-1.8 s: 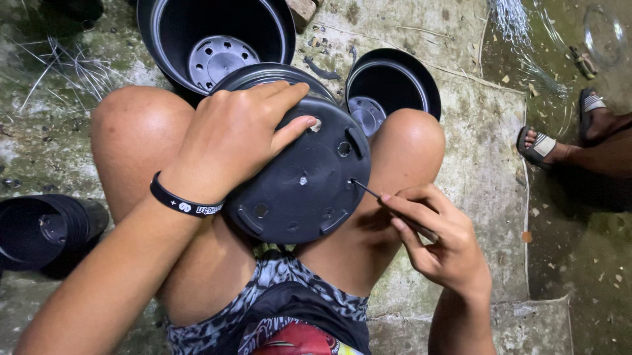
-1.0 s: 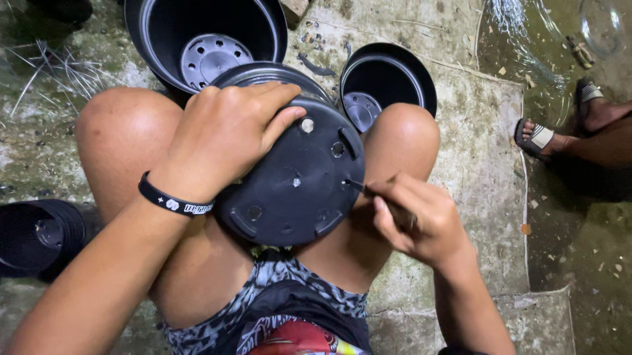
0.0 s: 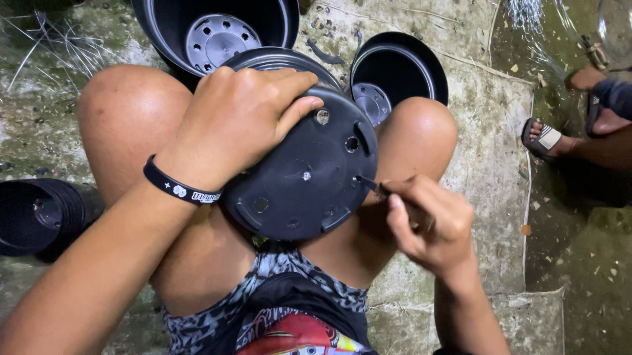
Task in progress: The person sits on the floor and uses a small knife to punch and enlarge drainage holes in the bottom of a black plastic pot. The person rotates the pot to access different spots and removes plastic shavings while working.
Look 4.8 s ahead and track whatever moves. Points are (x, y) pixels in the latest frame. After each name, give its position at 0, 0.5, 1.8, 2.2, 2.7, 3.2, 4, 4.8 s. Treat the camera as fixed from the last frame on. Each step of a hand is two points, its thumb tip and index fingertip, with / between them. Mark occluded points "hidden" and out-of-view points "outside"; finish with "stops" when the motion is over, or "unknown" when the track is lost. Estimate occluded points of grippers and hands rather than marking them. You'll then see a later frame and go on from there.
large black plastic pot: (295, 150) (294, 149) (300, 151) (300, 152) (299, 151) (300, 149) (303, 141) (326, 126)
small knife with brown handle: (395, 200) (386, 207) (392, 215) (389, 218) (382, 214) (382, 217) (368, 216) (385, 221)
left hand: (320, 104)/(312, 83) (318, 106)/(312, 85) (321, 106)/(312, 84) (320, 108)/(314, 84) (324, 107)/(316, 85) (324, 104)/(315, 81) (322, 106)/(314, 75) (313, 134)/(309, 98)
right hand: (393, 193)/(389, 184) (374, 193)/(372, 184) (400, 208)/(394, 204) (402, 214)/(393, 211) (395, 209)/(384, 205) (397, 213)/(378, 207) (366, 216)/(362, 210) (387, 217)/(375, 214)

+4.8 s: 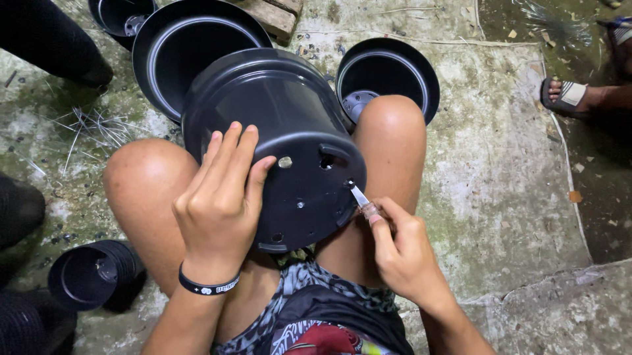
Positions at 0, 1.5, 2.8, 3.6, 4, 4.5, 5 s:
small knife with brown handle: (373, 215) (350, 213) (347, 226) (354, 219) (343, 225) (338, 209) (355, 215)
right hand: (372, 211)/(364, 211) (351, 204)/(336, 205) (354, 221)/(334, 219) (353, 205)/(344, 204) (352, 214)/(337, 219) (342, 199)/(330, 202) (351, 205)/(356, 209)

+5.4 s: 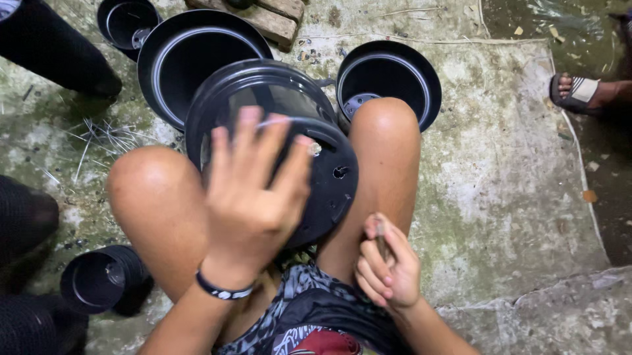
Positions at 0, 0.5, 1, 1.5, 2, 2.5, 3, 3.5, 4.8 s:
small knife with brown handle: (381, 237) (374, 231) (362, 224) (360, 222) (366, 210) (367, 199) (363, 199) (388, 202) (394, 201)
left hand: (297, 172)/(301, 142) (337, 178)/(334, 172) (303, 203)/(313, 189) (288, 156)/(271, 104) (286, 157)/(268, 108) (284, 157)/(269, 111) (286, 158)/(267, 107) (328, 175)/(333, 165) (363, 167)/(350, 164)
right hand: (390, 222)/(375, 232) (384, 220)/(361, 228) (368, 220)/(350, 208) (363, 216)/(343, 206) (372, 201)/(350, 196) (367, 189)/(349, 187) (358, 197)/(348, 194) (389, 206)/(380, 198) (397, 204)/(388, 193)

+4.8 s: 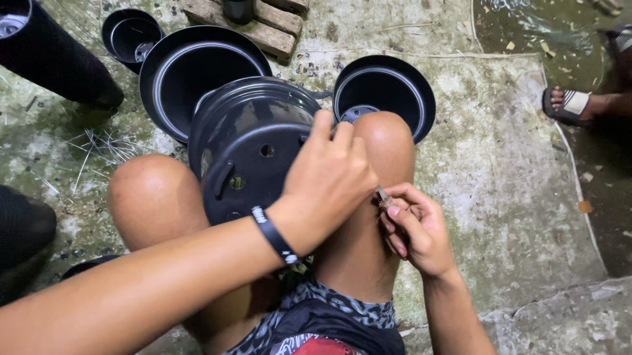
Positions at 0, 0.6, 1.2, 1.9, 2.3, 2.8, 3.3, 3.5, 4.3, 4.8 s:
large black plastic pot: (268, 166) (272, 167) (274, 172) (277, 163) (279, 164) (280, 164) (282, 163) (281, 163) stops
small knife with brown handle: (388, 205) (406, 201) (385, 211) (388, 221) (379, 207) (374, 182) (378, 179) (370, 176) (359, 161) (362, 161)
left hand: (355, 172)/(343, 169) (339, 176)/(341, 171) (342, 184)/(344, 166) (329, 198)/(324, 194) (328, 198)/(322, 197) (327, 197)/(320, 197) (326, 196)/(319, 196) stops
right hand: (391, 208)/(382, 197) (416, 200)/(398, 191) (385, 218)/(382, 201) (388, 227)/(383, 214) (375, 214)/(375, 205) (366, 192)/(373, 181) (371, 182)/(369, 183) (365, 177)/(362, 181) (352, 166)/(353, 165) (347, 162)/(355, 166)

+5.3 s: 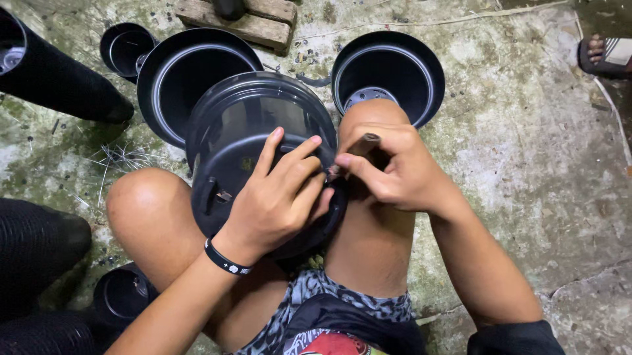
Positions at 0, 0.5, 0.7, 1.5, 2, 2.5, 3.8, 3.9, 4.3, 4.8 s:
large black plastic pot: (267, 164) (254, 155) (258, 155) (257, 140) (256, 141) (254, 138) (259, 142) stops
small knife with brown handle: (351, 156) (364, 160) (365, 167) (361, 180) (349, 181) (352, 167) (343, 171) (341, 171) (340, 168) (347, 171)
left hand: (326, 188)/(320, 177) (323, 182)/(319, 173) (320, 184)/(318, 176) (326, 212)/(327, 208) (331, 210)/(326, 205) (329, 202)/(321, 194) (328, 200)/(323, 191) stops
right hand: (341, 157)/(344, 160) (358, 161)/(356, 162) (359, 168)/(357, 163) (352, 178)/(357, 179) (338, 185)/(344, 181) (346, 167)/(348, 167) (332, 177)/(332, 176) (332, 178)/(332, 179) (333, 174)/(333, 174) (339, 176)/(340, 172)

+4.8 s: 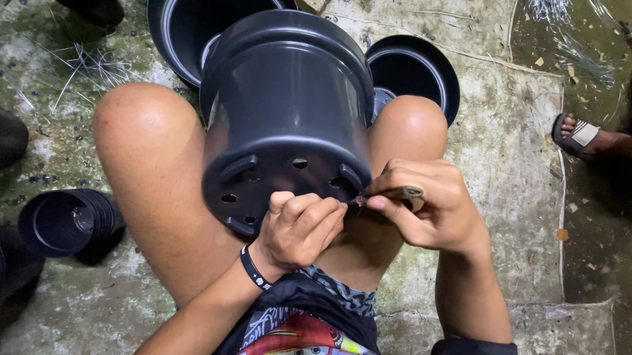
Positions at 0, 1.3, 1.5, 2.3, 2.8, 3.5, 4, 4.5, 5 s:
large black plastic pot: (286, 126) (288, 122) (285, 124) (288, 129) (293, 135) (294, 134) (297, 134) (299, 138) (304, 138)
small knife with brown handle: (385, 196) (388, 199) (394, 196) (379, 226) (371, 229) (362, 219) (350, 216) (348, 213) (358, 213)
right hand: (373, 198)/(378, 196) (378, 201)/(378, 197) (388, 191)/(389, 192) (387, 232)/(384, 226) (377, 234)/(377, 229) (367, 223)/(372, 218) (350, 222)/(361, 213) (353, 220)/(361, 213) (364, 220)/(370, 217)

